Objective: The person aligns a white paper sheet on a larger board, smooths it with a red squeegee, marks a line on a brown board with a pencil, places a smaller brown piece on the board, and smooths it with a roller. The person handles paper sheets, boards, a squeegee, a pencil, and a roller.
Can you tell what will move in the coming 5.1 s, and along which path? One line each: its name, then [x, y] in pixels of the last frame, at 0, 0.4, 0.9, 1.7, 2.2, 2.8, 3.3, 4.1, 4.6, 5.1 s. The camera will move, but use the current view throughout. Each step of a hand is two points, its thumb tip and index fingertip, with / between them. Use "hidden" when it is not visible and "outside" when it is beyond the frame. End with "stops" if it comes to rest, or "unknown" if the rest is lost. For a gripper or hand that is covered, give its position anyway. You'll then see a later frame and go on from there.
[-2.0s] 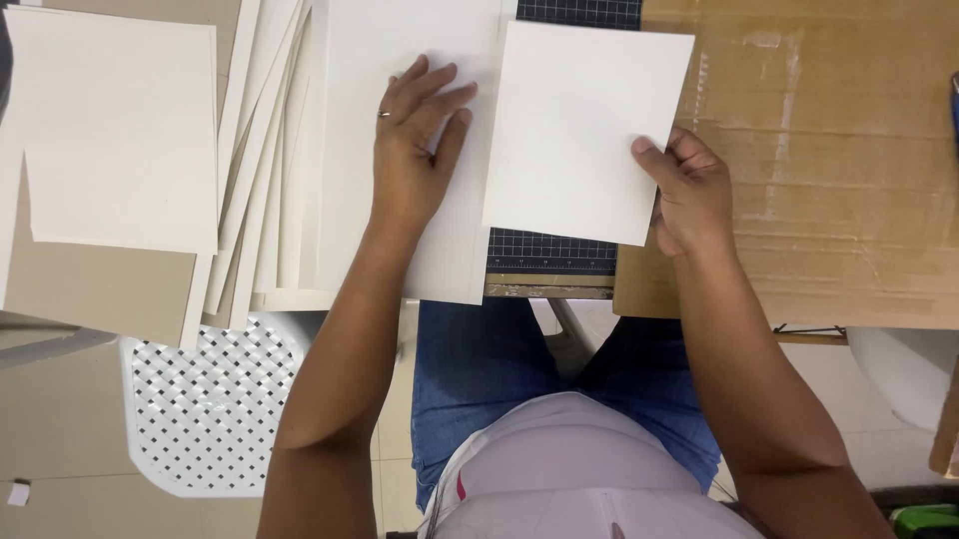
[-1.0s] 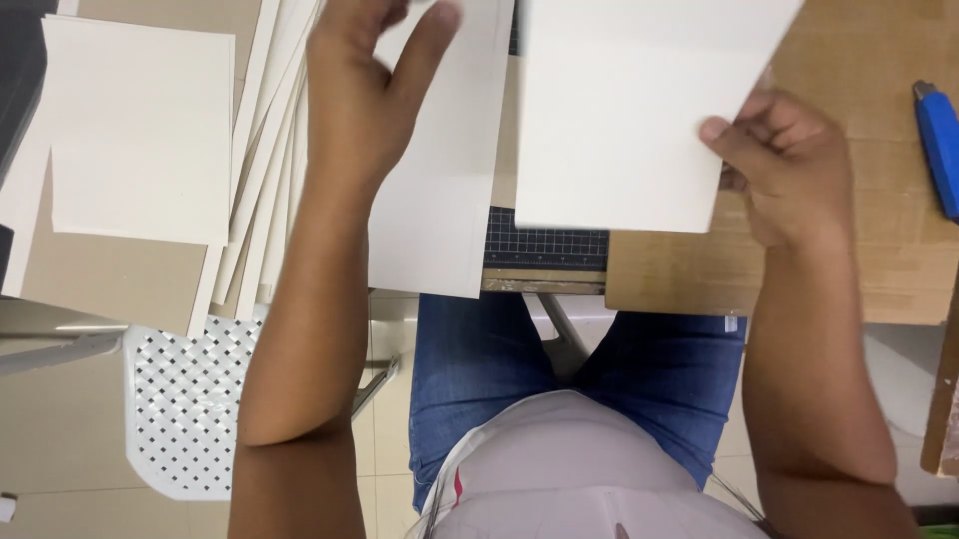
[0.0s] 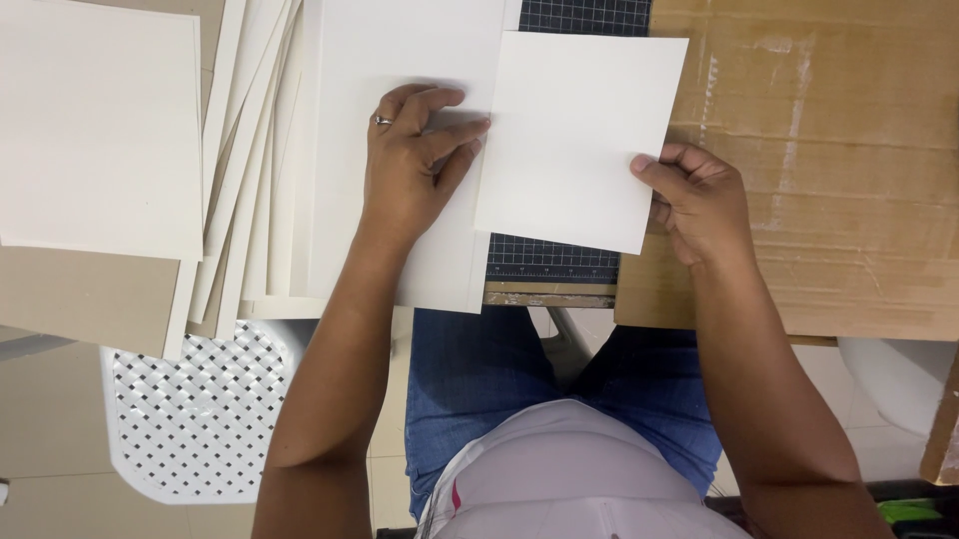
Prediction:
left hand: [477, 137]/[486, 128] [474, 137]/[486, 126] [467, 135]/[480, 120] [494, 164]/[495, 135] [496, 166]/[496, 139] [496, 165]/[494, 130] [497, 166]/[494, 131] [489, 154]/[489, 118] [488, 83]/[498, 48] [488, 148]/[504, 70]
right hand: [636, 161]/[646, 156] [634, 161]/[642, 154] [633, 160]/[642, 154] [632, 161]/[641, 155] [631, 161]/[640, 152] [631, 161]/[641, 152] [631, 160]/[641, 151] [685, 166]/[694, 147] [910, 140]/[916, 119] unknown

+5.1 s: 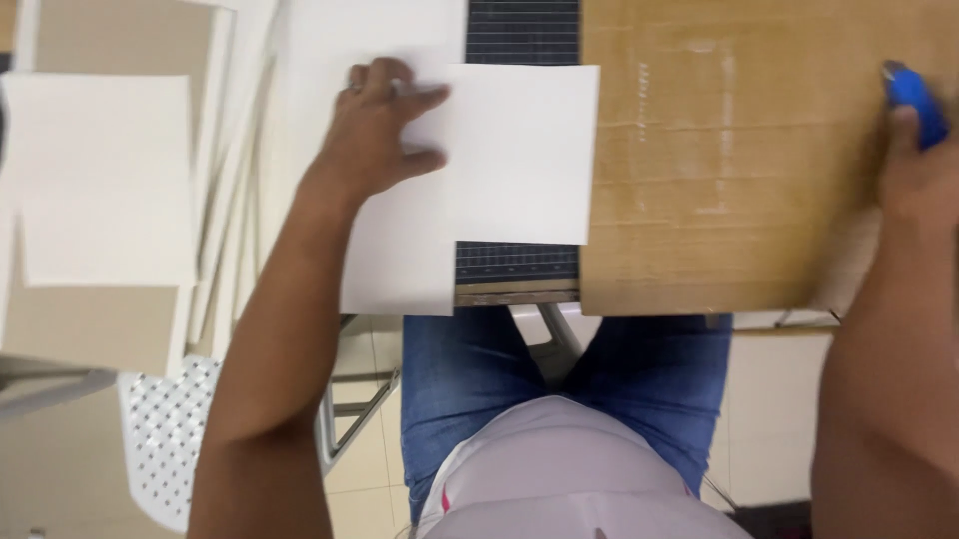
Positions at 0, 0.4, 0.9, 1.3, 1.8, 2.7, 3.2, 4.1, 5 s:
red squeegee: hidden outside outside outside [475, 169] [451, 125] [445, 128] [442, 196] [442, 158]
left hand: [435, 160]/[439, 90] [439, 166]/[447, 121] [435, 210]/[447, 190] [436, 240]/[440, 229] [400, 159]/[393, 127] [393, 162]/[384, 131] stops

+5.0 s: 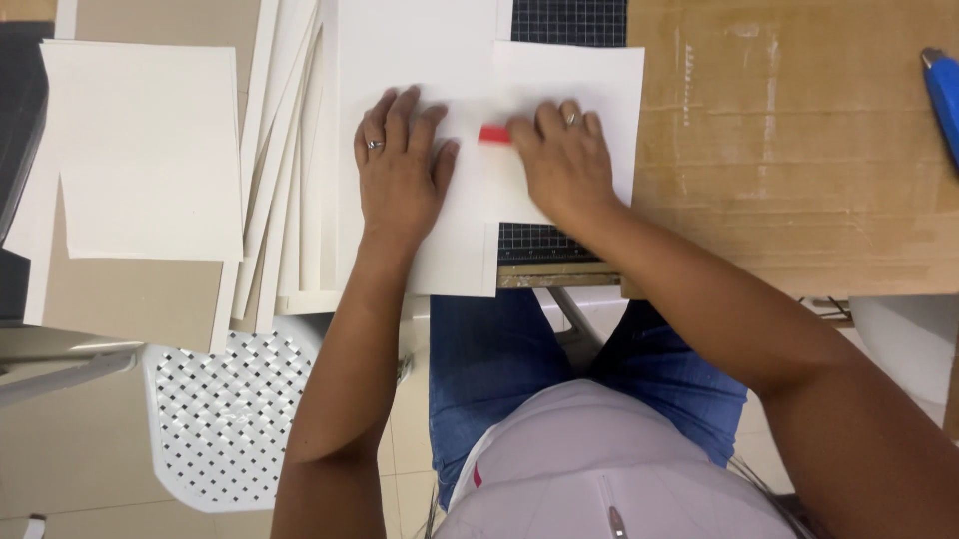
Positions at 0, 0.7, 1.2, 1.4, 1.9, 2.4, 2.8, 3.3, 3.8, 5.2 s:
small white paper sheet: [563, 133] [563, 133] [563, 133] [563, 133] [582, 124] [504, 122] stops
large white-covered brown board: [418, 132] [418, 132] [418, 132] [418, 132] [432, 127] [351, 130] stops
red squeegee: [498, 135] [511, 60] [502, 70] [493, 141] outside [603, 71] [515, 57] [506, 33] [512, 88] [451, 196]
left hand: [452, 137]/[441, 107] [409, 165]/[343, 124] [407, 167]/[339, 112] [403, 168]/[333, 111] [353, 142]/[329, 126] [268, 125]/[236, 101] [436, 139]/[422, 88] [432, 135]/[423, 88] [427, 131]/[416, 94] [418, 128]/[413, 96]
right hand: [545, 140]/[522, 126] [544, 83]/[514, 42] [555, 93]/[508, 48] [558, 145]/[503, 119] [610, 6]/outside [604, 90]/[611, 71] [547, 73]/[525, 48] [531, 65]/[524, 40] [532, 111]/[525, 90] [492, 193]/[465, 182]

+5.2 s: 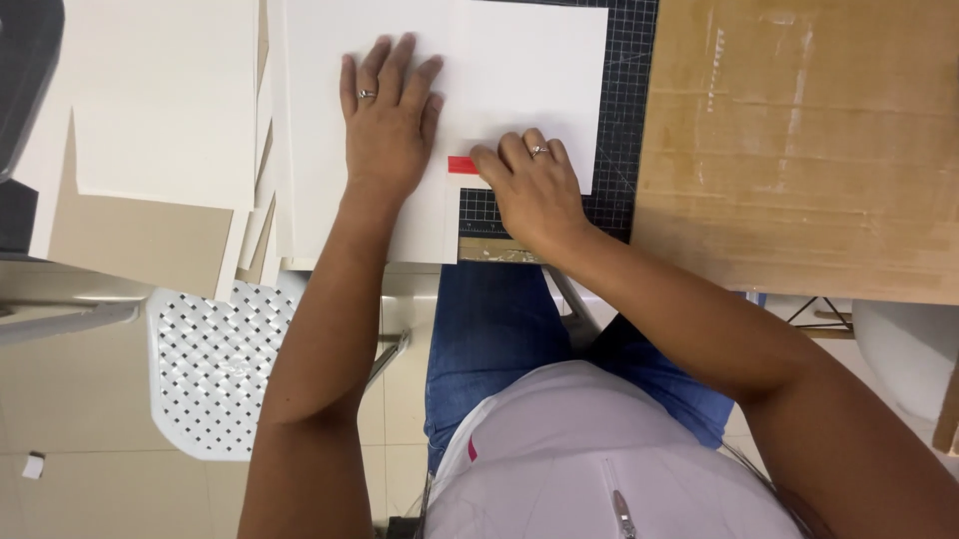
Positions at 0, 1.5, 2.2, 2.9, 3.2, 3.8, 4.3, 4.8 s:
red squeegee: [466, 165] outside [482, 30] outside outside outside [535, 191] [574, 135]
left hand: [438, 93]/[436, 59] [436, 93]/[432, 56] [434, 91]/[441, 51] [435, 89]/[445, 48] [433, 91]/[446, 49] [437, 90]/[449, 51] [463, 101]/[451, 54] [529, 89]/[522, 31]
right hand: [507, 166]/[481, 152] outside [500, 36]/[497, 21] [556, 1]/outside [601, 3]/outside outside [560, 187]/[547, 172] [568, 136]/[589, 149]

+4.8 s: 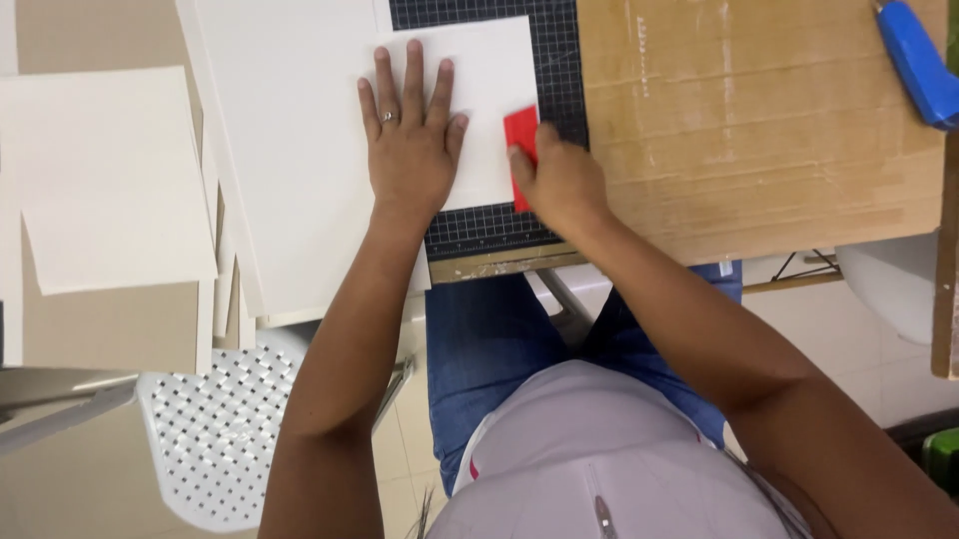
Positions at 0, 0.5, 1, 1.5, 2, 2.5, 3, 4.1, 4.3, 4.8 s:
red squeegee: [521, 145] [499, 50] [514, 180] [460, 74] [453, 142] [460, 175] [417, 167] [389, 48] [391, 86] [382, 43]
left hand: [468, 110]/[449, 57] [465, 111]/[449, 58] [461, 110]/[447, 56] [398, 133]/[383, 85] [382, 127]/[367, 81] [380, 126]/[365, 81] [359, 121]/[338, 75] [360, 126]/[344, 82] stops
right hand: [515, 147]/[539, 155] [490, 59]/[515, 64] [505, 183]/[532, 181] [500, 87]/[479, 72] [471, 127]/[456, 123] [494, 163]/[476, 157] [447, 167]/[429, 154] [425, 59]/[397, 27] [426, 85]/[404, 68] [427, 61]/[398, 37]

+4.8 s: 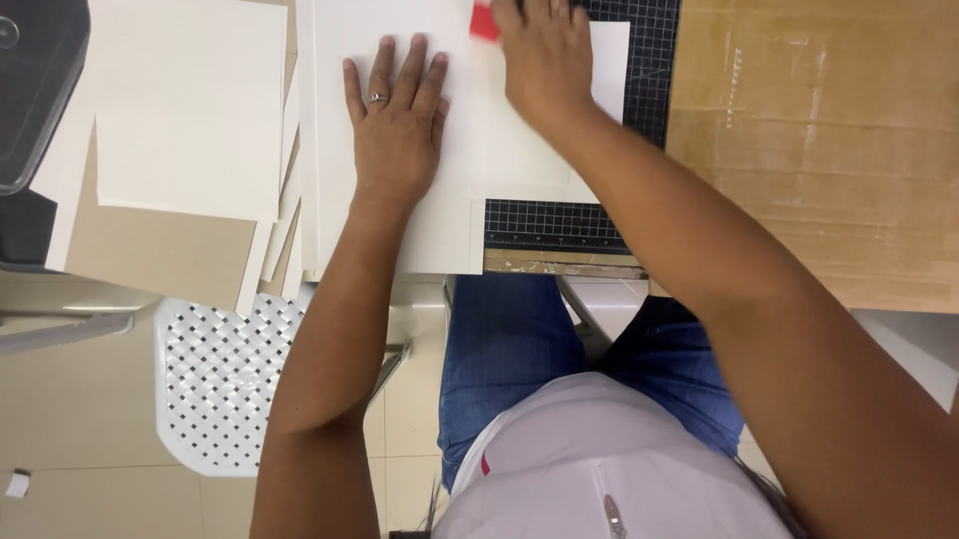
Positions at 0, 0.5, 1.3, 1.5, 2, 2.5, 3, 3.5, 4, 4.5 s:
small white paper sheet: [550, 112] [550, 112] [550, 112] [550, 112] [550, 112] [550, 112] [558, 108] [536, 99] [544, 113] [556, 138]
large white-covered brown board: [396, 109] [396, 109] [396, 109] [396, 109] [396, 109] [396, 109] [398, 92] [382, 84] [509, 109] [674, 141]
red squeegee: [485, 22] [490, 9] [506, 190] [543, 156] [559, 57] [553, 158] [933, 192] outside outside outside
left hand: [445, 99]/[443, 55] [447, 97]/[443, 55] [445, 95]/[442, 52] [443, 98]/[443, 56] [443, 99]/[443, 55] [443, 95]/[445, 55] [355, 108]/[287, 59] [300, 62]/[285, 49] unknown
right hand: [525, 49]/[503, 20] [508, 29]/outside [533, 189]/[509, 167] [572, 159]/[536, 144] [589, 76]/[564, 57] [582, 179]/[546, 154] [846, 190]/[880, 156] outside outside [735, 202]/[690, 166]

